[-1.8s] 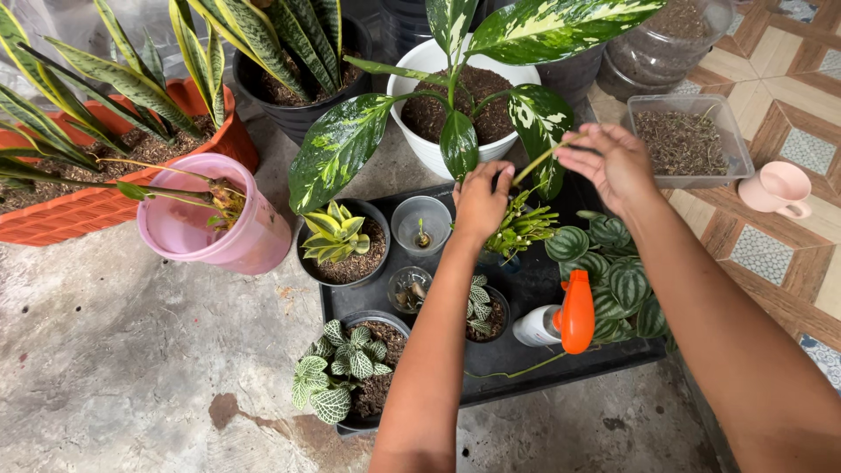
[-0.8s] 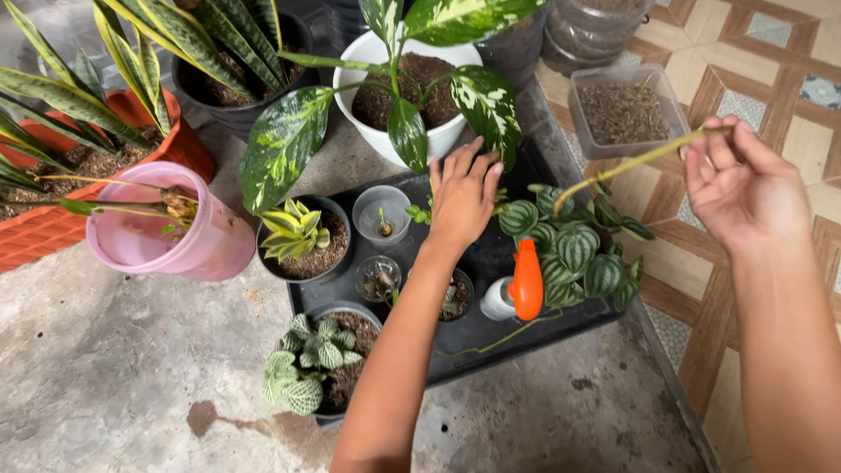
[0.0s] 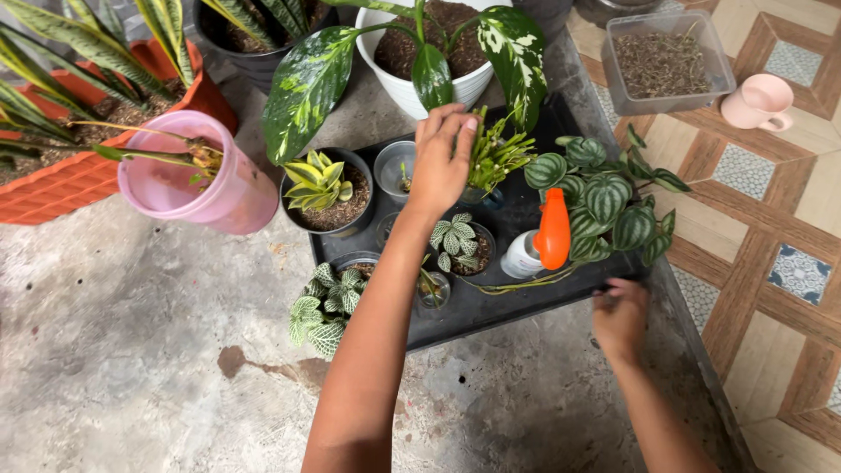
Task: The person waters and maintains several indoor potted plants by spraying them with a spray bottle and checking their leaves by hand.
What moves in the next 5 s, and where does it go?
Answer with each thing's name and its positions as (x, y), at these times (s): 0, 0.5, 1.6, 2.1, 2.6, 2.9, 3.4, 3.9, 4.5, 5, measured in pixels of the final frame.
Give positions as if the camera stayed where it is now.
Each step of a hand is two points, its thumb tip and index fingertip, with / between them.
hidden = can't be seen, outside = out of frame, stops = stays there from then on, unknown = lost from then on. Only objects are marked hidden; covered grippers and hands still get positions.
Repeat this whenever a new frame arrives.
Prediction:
yellowish plant stalk: (541, 281) (523, 286) (518, 364) stops
thin green stem: (506, 288) (509, 291) (519, 353) stops
white spray bottle with orange trigger: (534, 248) (534, 248) (523, 247) (552, 265) (478, 230) (467, 213) (465, 186) (470, 212) (470, 197) (549, 261)
small pot of white-veined fittonia: (463, 246) (463, 246) (463, 246) (474, 233) (397, 111) (359, 98) (358, 96) (366, 81) (386, 91) (445, 186)
left hand: (472, 124)/(476, 119) (434, 131)/(442, 130) (488, 255)/(490, 264) (482, 263)/(455, 253) (420, 162)/(370, 134) (393, 146)/(338, 116) (389, 142)/(338, 103) (387, 130)/(372, 99) (410, 139)/(375, 104) (440, 207)/(427, 190)
right hand: (594, 291)/(604, 281) (550, 291)/(552, 287) (523, 233)/(534, 201) (546, 251)/(548, 213) (452, 198)/(448, 174) (437, 171)/(426, 140) (448, 119)/(435, 79) (450, 158)/(451, 131) (452, 135)/(452, 103) (548, 213)/(552, 167)

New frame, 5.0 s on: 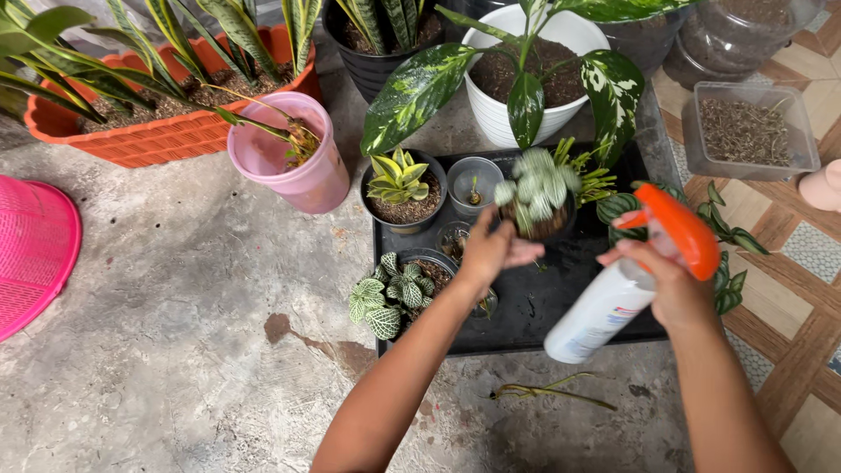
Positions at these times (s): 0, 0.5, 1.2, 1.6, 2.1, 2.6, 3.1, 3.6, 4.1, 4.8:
white spray bottle with orange trigger: (618, 292) (598, 300) (557, 319) (565, 334) (542, 321) (525, 312) (523, 309) (544, 353) (552, 371) (535, 370)
small pot of white-veined fittonia: (537, 200) (522, 246) stops
small green plant cutting: (478, 283) (478, 283) (478, 283) (487, 284) (473, 236) (467, 230) (472, 241) (472, 241) (465, 243) (464, 257)
left hand: (509, 224)/(496, 207) (521, 277)/(496, 258) (455, 234)/(454, 225) (494, 270)/(481, 255) (477, 218)/(469, 219) (466, 204)/(459, 208) (472, 214)/(467, 216) (471, 217)/(468, 217) (457, 217)/(458, 219) (421, 249)/(411, 242)
right hand: (623, 246)/(634, 204) (600, 258)/(608, 219) (536, 282)/(520, 254) (540, 298)/(522, 270) (515, 285)/(497, 259) (500, 269)/(496, 255) (505, 265)/(497, 241) (529, 311)/(520, 285) (537, 334)/(527, 311) (508, 341)/(490, 315)

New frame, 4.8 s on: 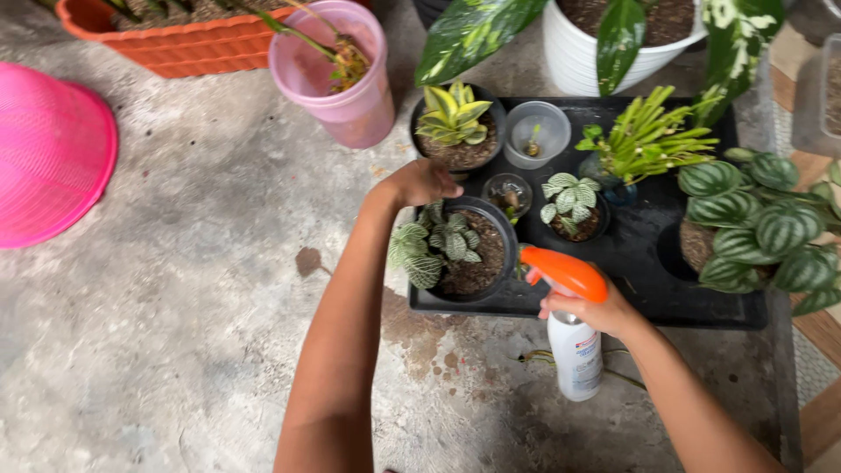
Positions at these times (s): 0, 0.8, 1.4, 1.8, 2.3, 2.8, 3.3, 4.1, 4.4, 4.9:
white spray bottle with orange trigger: (573, 336) (501, 342) (483, 345) (489, 356) (475, 327) (491, 344) (491, 352) (477, 298) (538, 211) (525, 199)
left hand: (464, 195)/(453, 188) (350, 189)/(395, 208) (324, 189)/(390, 191) (334, 186)/(398, 188) (356, 205)/(410, 197) (376, 207)/(414, 198) (416, 233)/(412, 198) (393, 179)/(421, 182) (424, 148)/(410, 152) (425, 155)/(407, 142)
right hand: (547, 304)/(531, 274) (470, 305)/(452, 274) (454, 295)/(453, 287) (465, 315)/(461, 300) (458, 277)/(458, 264) (480, 295)/(479, 277) (483, 290)/(483, 260) (455, 240)/(450, 210) (498, 160)/(485, 136) (490, 153)/(474, 120)

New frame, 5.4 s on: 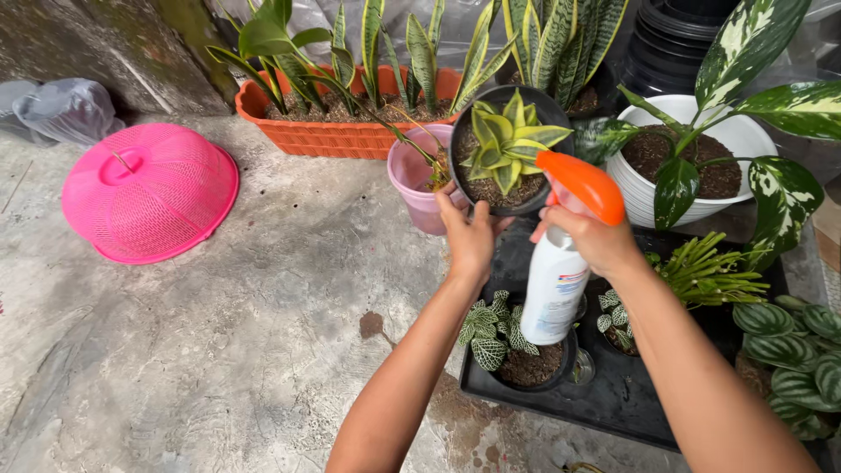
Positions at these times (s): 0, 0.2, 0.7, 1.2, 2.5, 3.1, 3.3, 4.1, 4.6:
white spray bottle with orange trigger: (559, 267) (551, 270) (562, 272) (567, 275) (636, 280) (633, 289) (640, 302) (694, 337) (802, 411)
small potted yellow-green snake plant: (510, 150) (512, 148) (509, 149) (513, 160) (530, 187) (521, 211) (522, 229) (519, 232) (536, 228)
left hand: (484, 202)/(462, 183) (491, 202)/(461, 182) (489, 200)/(462, 185) (503, 213)/(468, 189) (472, 202)/(473, 173) (485, 223)/(475, 221) (496, 242)/(491, 244) (498, 257)/(494, 250) (520, 229)/(491, 214)
right hand: (543, 216)/(545, 192) (525, 220)/(522, 200) (564, 209)/(563, 191) (544, 214)/(544, 189) (626, 201)/(617, 172) (622, 225)/(622, 195) (631, 245)/(633, 213) (689, 284)/(691, 250) (837, 370)/outside

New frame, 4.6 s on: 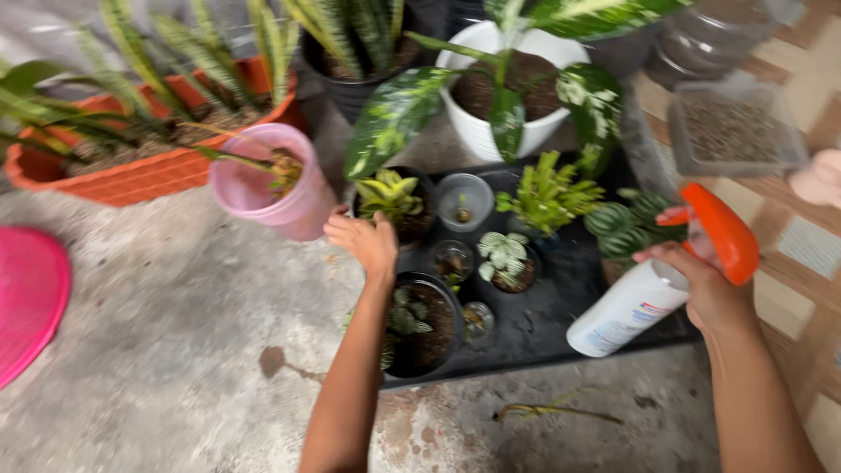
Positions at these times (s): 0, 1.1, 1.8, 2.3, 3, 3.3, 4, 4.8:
white spray bottle with orange trigger: (641, 297) (692, 377) (684, 364) (717, 314) (715, 276) (704, 259) (699, 258) (780, 256)
potted watermelon peperomia: (636, 239) (631, 255) (645, 220) (702, 170) (718, 98) (691, 81) (693, 57) (658, 98)
left hand: (380, 216)/(346, 211) (600, 289)/(587, 272) (614, 250)/(592, 248) (634, 201)/(634, 213) (613, 129)/(609, 153) (597, 122)/(596, 143) (602, 122)/(605, 136) (587, 151)/(597, 133)
right hand: (655, 252)/(672, 206) (685, 321)/(689, 307) (693, 314)/(700, 301) (742, 258)/(748, 231) (737, 194)/(745, 161) (719, 183)/(729, 158) (696, 183)/(704, 151) (803, 173)/(815, 137)

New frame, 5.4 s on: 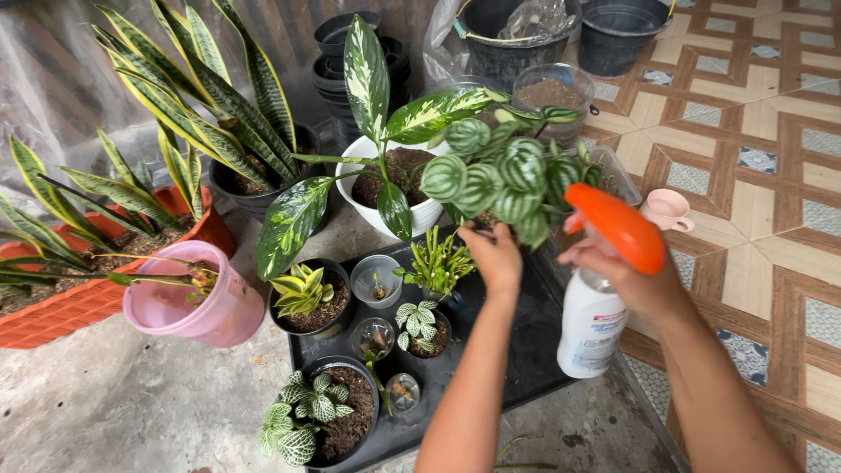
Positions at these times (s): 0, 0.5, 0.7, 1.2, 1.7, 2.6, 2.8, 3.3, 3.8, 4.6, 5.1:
white spray bottle with orange trigger: (595, 302) (604, 319) (601, 309) (602, 292) (651, 275) (581, 316) (575, 319) (571, 295) (563, 296) (598, 290) (614, 286)
potted watermelon peperomia: (510, 184) (545, 186) (550, 188) (549, 188) (539, 195) (535, 206) (540, 205) (581, 170) (552, 168) (531, 176) (512, 182)
left hand: (500, 224)/(476, 218) (545, 235)/(511, 233) (543, 237)/(510, 232) (544, 240)/(513, 234) (514, 237)/(495, 227) (484, 228)/(495, 231) (489, 229)/(499, 231) (521, 214)/(492, 218) (514, 202)/(514, 209) (470, 190)/(494, 216) (456, 194)/(506, 214)
right hand: (584, 256)/(581, 233) (577, 265)/(578, 248) (571, 250)/(573, 239) (569, 231)/(567, 215) (638, 202)/(633, 181) (613, 237)/(598, 238) (612, 239)/(600, 242) (629, 217)/(626, 218) (590, 227)/(598, 216) (595, 219)/(589, 192) (615, 212)/(593, 182)

